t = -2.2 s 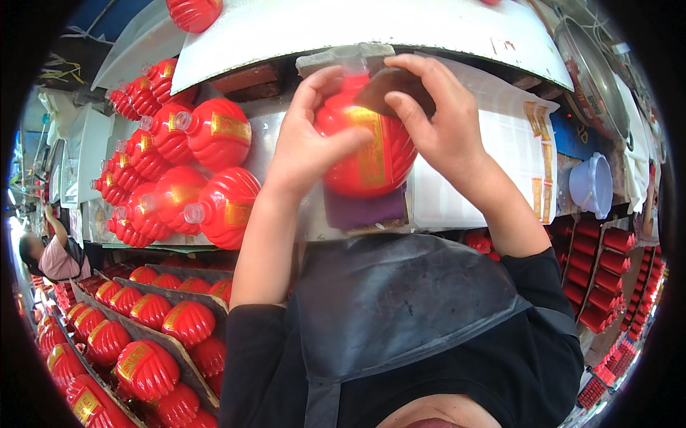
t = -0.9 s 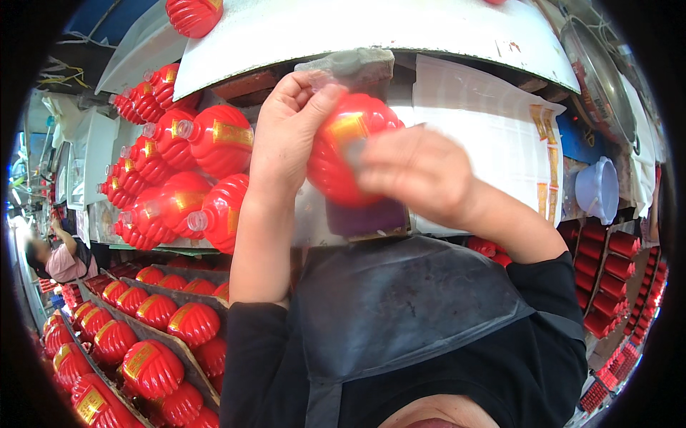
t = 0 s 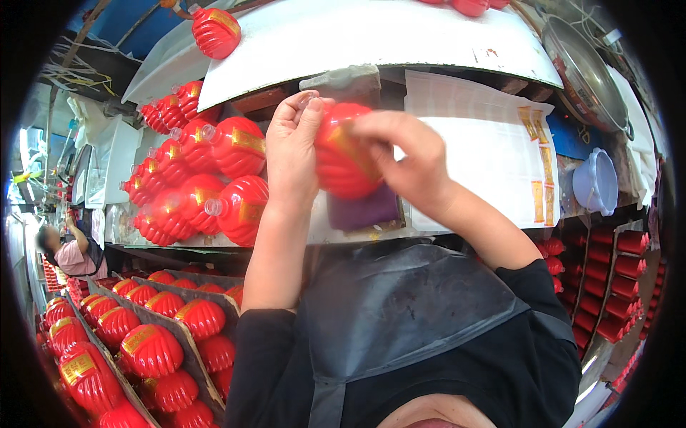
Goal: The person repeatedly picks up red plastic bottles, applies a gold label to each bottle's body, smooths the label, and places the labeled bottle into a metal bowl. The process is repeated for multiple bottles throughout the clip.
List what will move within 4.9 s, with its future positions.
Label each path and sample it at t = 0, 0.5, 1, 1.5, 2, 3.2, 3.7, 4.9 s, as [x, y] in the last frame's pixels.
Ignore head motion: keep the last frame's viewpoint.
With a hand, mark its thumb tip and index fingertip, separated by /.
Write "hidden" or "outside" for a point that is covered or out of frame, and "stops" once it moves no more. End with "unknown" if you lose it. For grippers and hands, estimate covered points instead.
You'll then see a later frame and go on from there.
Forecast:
red ribbed plastic bottle: [348, 150] [355, 148] [274, 49] [245, 22] [245, 24] [252, 19] stops
red ribbed plastic bottle: [469, 6] [469, 6] [469, 6] outside [500, 16] [583, 72] [575, 49] [342, 146]
flat brown scraper: [367, 139] [378, 133] [467, 101] [492, 10] [545, 25] [594, 101] [609, 115] [509, 197]
left hand: [311, 100]/[316, 95] [333, 107]/[328, 96] outside outside outside [391, 140]/[395, 128] [419, 161]/[432, 137] [338, 144]/[310, 109]
right hand: [371, 143]/[363, 130] [379, 124]/[375, 106] [474, 85]/[462, 81] outside outside [598, 82]/[600, 90] [609, 61]/[610, 68] [520, 166]/[516, 151]

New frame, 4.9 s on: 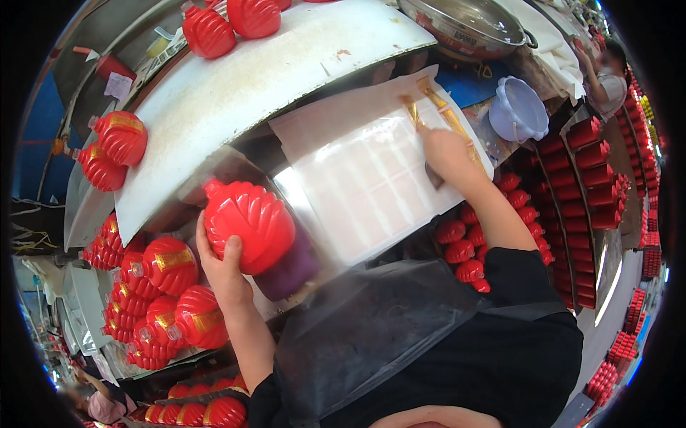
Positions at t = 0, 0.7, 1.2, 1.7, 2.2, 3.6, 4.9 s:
red ribbed plastic bottle: [249, 225] [248, 223] [249, 223] [242, 228] [239, 228] [236, 235] [237, 235]
flat brown scraper: [434, 175] hidden hidden [363, 199] hidden [318, 246] [319, 234]
gold label: [414, 113] [424, 162] [434, 190] [305, 179] [243, 213] [245, 219] [246, 220]
left hand: [237, 234]/[204, 208] [233, 239]/[202, 219] [243, 243]/[204, 217] [254, 240]/[214, 213] [239, 204]/[209, 192] [257, 244]/[213, 207] [234, 239]/[216, 206]
right hand: [431, 141]/[421, 128] [450, 198]/[440, 177] [443, 218]/[440, 209] [304, 163]/[305, 174] [280, 249]/[260, 238] [271, 232]/[246, 173] [267, 218]/[249, 176]

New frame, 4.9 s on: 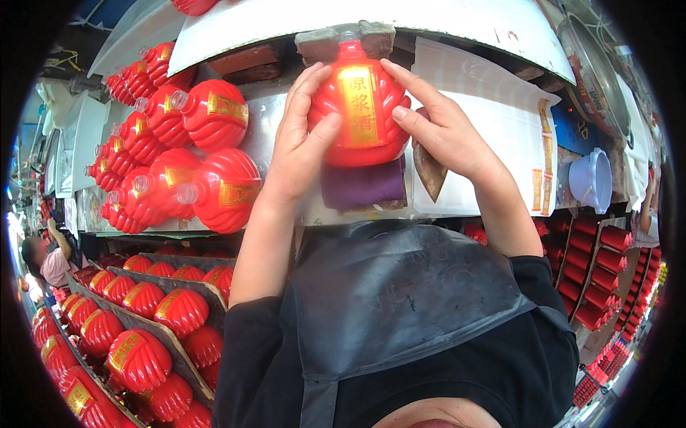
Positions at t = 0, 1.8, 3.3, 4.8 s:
flat brown scraper: [430, 163] [423, 91] [371, 147] [384, 164]
left hand: [336, 116]/[327, 73] [362, 119]/[348, 65] [323, 106]/[314, 70] [345, 62]/[341, 59]
right hand: [391, 115]/[385, 67] [404, 55]/[389, 46] [374, 158]/[365, 141] [396, 171]/[392, 174]

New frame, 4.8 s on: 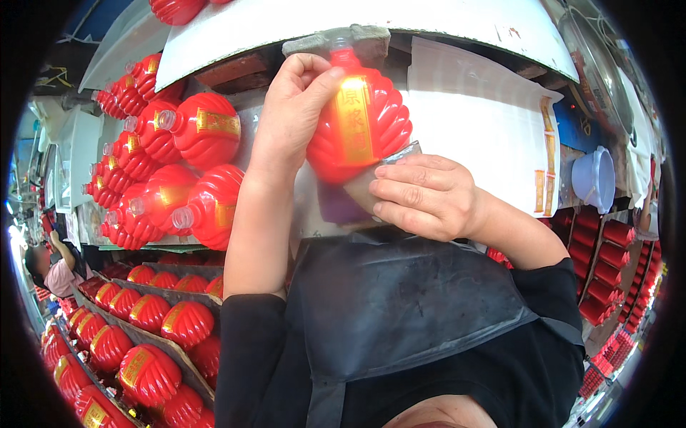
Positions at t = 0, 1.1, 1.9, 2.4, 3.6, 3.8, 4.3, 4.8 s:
red ribbed plastic bottle: [357, 123] [361, 135] [339, 126] [349, 131] [158, 49] [163, 48] [166, 32] [166, 32]
red ribbed plastic bottle: hidden hidden hidden hidden outside outside outside [621, 74]
flat brown scraper: [381, 179] [374, 92] [367, 146] [395, 84] [509, 13] outside outside [630, 104]
gold label: [354, 120] [362, 147] [335, 118] [369, 133] [174, 29] [174, 37] [175, 27] [178, 15]
left hand: [337, 70]/[332, 66] [364, 123]/[327, 66] [284, 62]/[294, 58] [318, 79]/[314, 67] [123, 17]/[121, 21] [125, 20]/[119, 23] outside [297, 37]/[300, 19]
right hand: [393, 185]/[389, 190] [377, 85]/[357, 56] [386, 167]/[381, 163] [394, 81]/[390, 55] outside unknown

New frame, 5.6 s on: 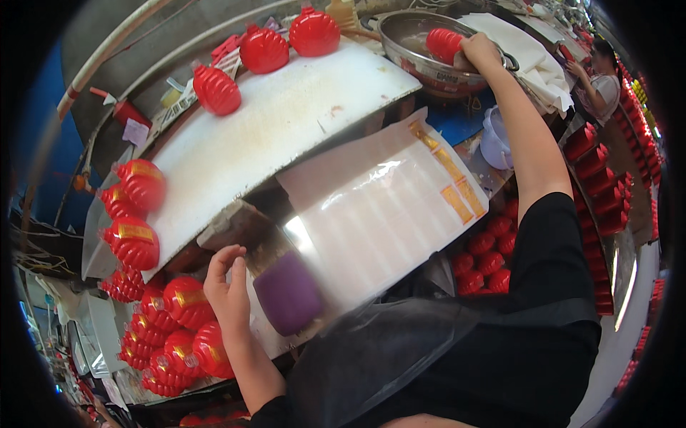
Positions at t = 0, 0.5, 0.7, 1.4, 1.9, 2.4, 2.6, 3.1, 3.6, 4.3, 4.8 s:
red ribbed plastic bottle: [446, 46] [402, 50] [308, 203] [256, 266] [261, 262] [263, 264] [263, 267] [258, 270] [258, 270] [263, 267] [263, 265]
flat brown scraper: [464, 61] [468, 72] [388, 180] hidden hidden [312, 273] [310, 280] [304, 296] [303, 280] [324, 291] [322, 292]
gold label: [457, 203] [457, 203] [457, 203] [452, 199] [450, 221] [244, 243] [253, 261] [256, 268] [255, 268] [257, 264] [257, 263]
left hand: [239, 259]/[237, 248] [275, 273]/[263, 252] [298, 280]/[274, 252] [235, 270]/[215, 247] [256, 275]/[219, 250] [247, 268]/[228, 249] [243, 254]/[227, 243] [253, 265]/[228, 239] [266, 271]/[236, 241] [263, 281]/[231, 254] [269, 279]/[232, 254]
right hand: [463, 41]/[471, 45] [446, 20]/[449, 15] [323, 143]/[328, 135] [467, 227]/[462, 212] [448, 232]/[446, 229] [275, 248]/[265, 245] [281, 276]/[263, 274] [281, 283]/[262, 264] [267, 259]/[244, 237] [280, 272]/[261, 223] [277, 274]/[262, 223]

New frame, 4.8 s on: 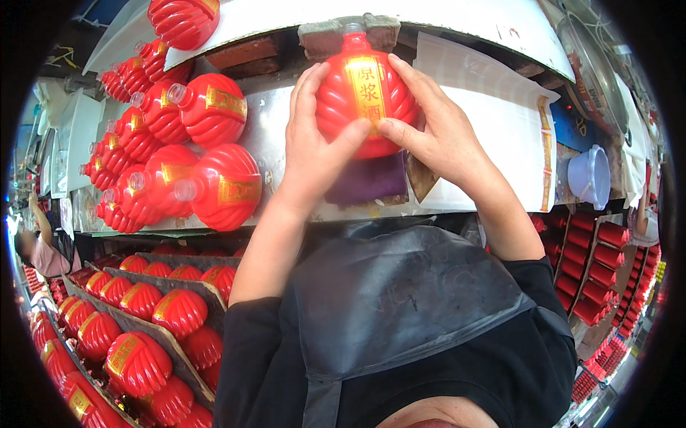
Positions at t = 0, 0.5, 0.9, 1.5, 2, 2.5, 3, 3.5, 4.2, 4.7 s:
flat brown scraper: [422, 174] [422, 172] [421, 171] [380, 61] [416, 123] [399, 128] [438, 130] [409, 172] [418, 152] [428, 145]
left hand: [362, 123]/[325, 71] [361, 122]/[323, 71] [364, 125]/[323, 71] [366, 126]/[325, 69] [348, 121]/[316, 76] [322, 115]/[327, 78] [352, 122]/[331, 80] [364, 121]/[330, 81] [357, 106]/[340, 54] [368, 108]/[351, 56]
right hand: [383, 122]/[396, 59] [386, 117]/[392, 58] [384, 125]/[393, 63] [392, 70]/[381, 49] [421, 138]/[418, 136] [400, 131]/[398, 105] [436, 94]/[427, 92] [377, 125]/[408, 71] [389, 103]/[386, 54] [397, 79]/[387, 46]

